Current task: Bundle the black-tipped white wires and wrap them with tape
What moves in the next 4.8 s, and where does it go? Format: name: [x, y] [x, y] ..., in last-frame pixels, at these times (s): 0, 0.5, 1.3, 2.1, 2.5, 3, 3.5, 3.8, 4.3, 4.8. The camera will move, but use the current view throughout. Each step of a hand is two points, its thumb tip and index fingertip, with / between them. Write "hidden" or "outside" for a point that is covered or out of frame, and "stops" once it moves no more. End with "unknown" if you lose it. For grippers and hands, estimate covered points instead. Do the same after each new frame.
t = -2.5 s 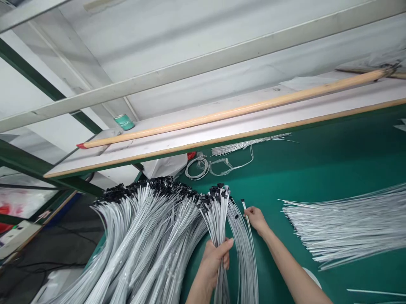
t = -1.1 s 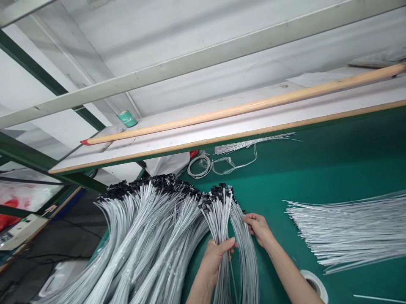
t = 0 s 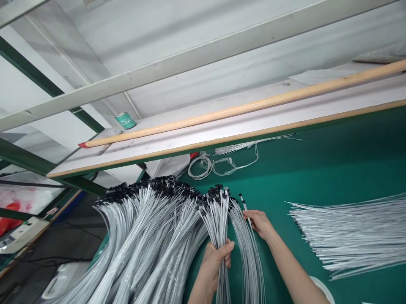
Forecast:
left hand: [234, 240]/[229, 244] [236, 243]/[233, 247] [235, 242]/[230, 250] [233, 241]/[228, 238] [231, 240]/[227, 240] [233, 240]/[227, 242] [233, 241]/[227, 243] [237, 240]/[234, 237] [232, 244]/[226, 247] [233, 242]/[227, 247]
right hand: [243, 210]/[245, 215] [232, 209]/[232, 211] [244, 214]/[243, 215] [234, 207]/[235, 208] [239, 213]/[239, 216] [240, 213]/[241, 212] [242, 211]/[247, 213] [232, 211]/[234, 214] [237, 214]/[237, 215] [243, 212]/[243, 213]

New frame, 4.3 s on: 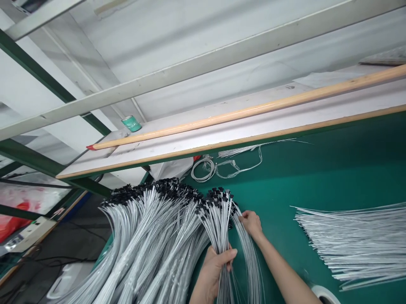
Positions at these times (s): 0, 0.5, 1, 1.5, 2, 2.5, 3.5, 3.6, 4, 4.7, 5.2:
left hand: [236, 248]/[230, 251] [238, 247]/[231, 252] [238, 244]/[235, 244] [233, 244]/[228, 245] [233, 245]/[227, 245] [234, 244]/[230, 243] [235, 244]/[230, 249] [236, 245]/[230, 249] [236, 245]/[231, 247] [234, 246]/[228, 248] [233, 247]/[227, 248]
right hand: [240, 217]/[241, 218] [247, 216]/[247, 216] [236, 214]/[238, 219] [251, 220]/[247, 220] [244, 208]/[242, 210] [240, 208]/[241, 214] [242, 210]/[241, 214] [242, 211]/[243, 214] [241, 207]/[243, 213] [248, 216]/[245, 218] [240, 212]/[239, 215]

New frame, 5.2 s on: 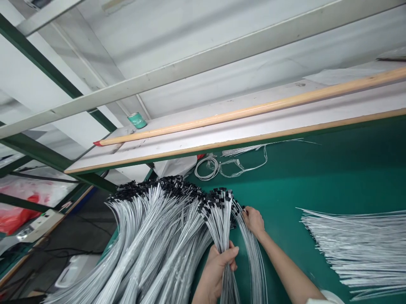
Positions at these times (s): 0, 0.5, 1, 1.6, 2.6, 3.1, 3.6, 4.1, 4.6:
bundle of black-tipped white wires: [223, 251] [230, 252] [214, 270] outside hidden hidden hidden hidden hidden
left hand: [238, 246]/[232, 247] [246, 252]/[242, 239] [236, 263]/[227, 267] outside unknown
right hand: [244, 211]/[243, 214] [239, 201]/[242, 210] [246, 244]/[243, 222] outside unknown

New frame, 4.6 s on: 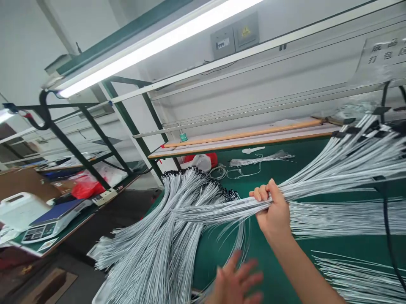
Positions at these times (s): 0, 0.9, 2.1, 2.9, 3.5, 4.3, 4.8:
bundle of black-tipped white wires: [273, 198] [210, 219] [239, 185] [252, 178] [242, 181] [232, 188] [227, 190]
left hand: [213, 257]/[237, 252] [199, 185]/[191, 182] [251, 163]/[242, 165] [266, 165]/[258, 164] [253, 169]/[247, 166] [242, 174]/[228, 165] [240, 177]/[226, 164]
right hand: [272, 178]/[271, 198] [239, 229]/[240, 230] [249, 238]/[257, 222] [261, 243]/[260, 237] [259, 263]/[274, 236] [262, 259]/[270, 238] [263, 270]/[274, 242]

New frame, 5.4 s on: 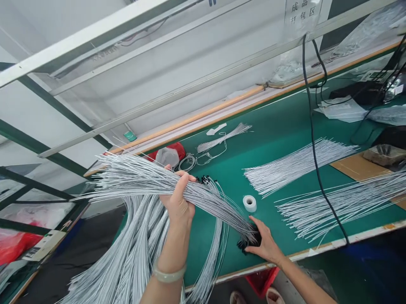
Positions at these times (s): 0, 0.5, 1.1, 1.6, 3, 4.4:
bundle of black-tipped white wires: [187, 191] [185, 192] [185, 193] [187, 192] [199, 176] [180, 200]
left hand: [188, 175]/[170, 165] [184, 175]/[169, 165] [184, 177]/[171, 166] [187, 177]/[175, 165] [212, 158]/[202, 157] [181, 180]/[167, 177]
right hand: [247, 246]/[249, 217] [253, 247]/[252, 226] [265, 233]/[256, 227] [261, 232]/[256, 232] [238, 233]/[236, 226] [242, 229]/[241, 216]

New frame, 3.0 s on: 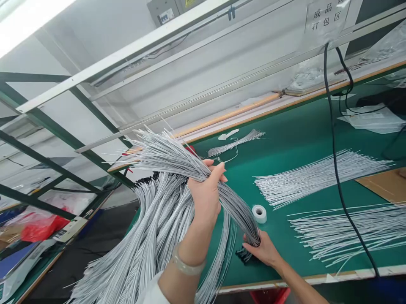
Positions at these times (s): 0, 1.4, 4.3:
bundle of black-tipped white wires: [209, 179] [190, 200] [193, 283]
left hand: [223, 163]/[214, 162] [193, 181]/[181, 177] outside/[208, 274]
right hand: [245, 241]/[243, 233] [249, 238]/[249, 224] [189, 222]/[201, 224]

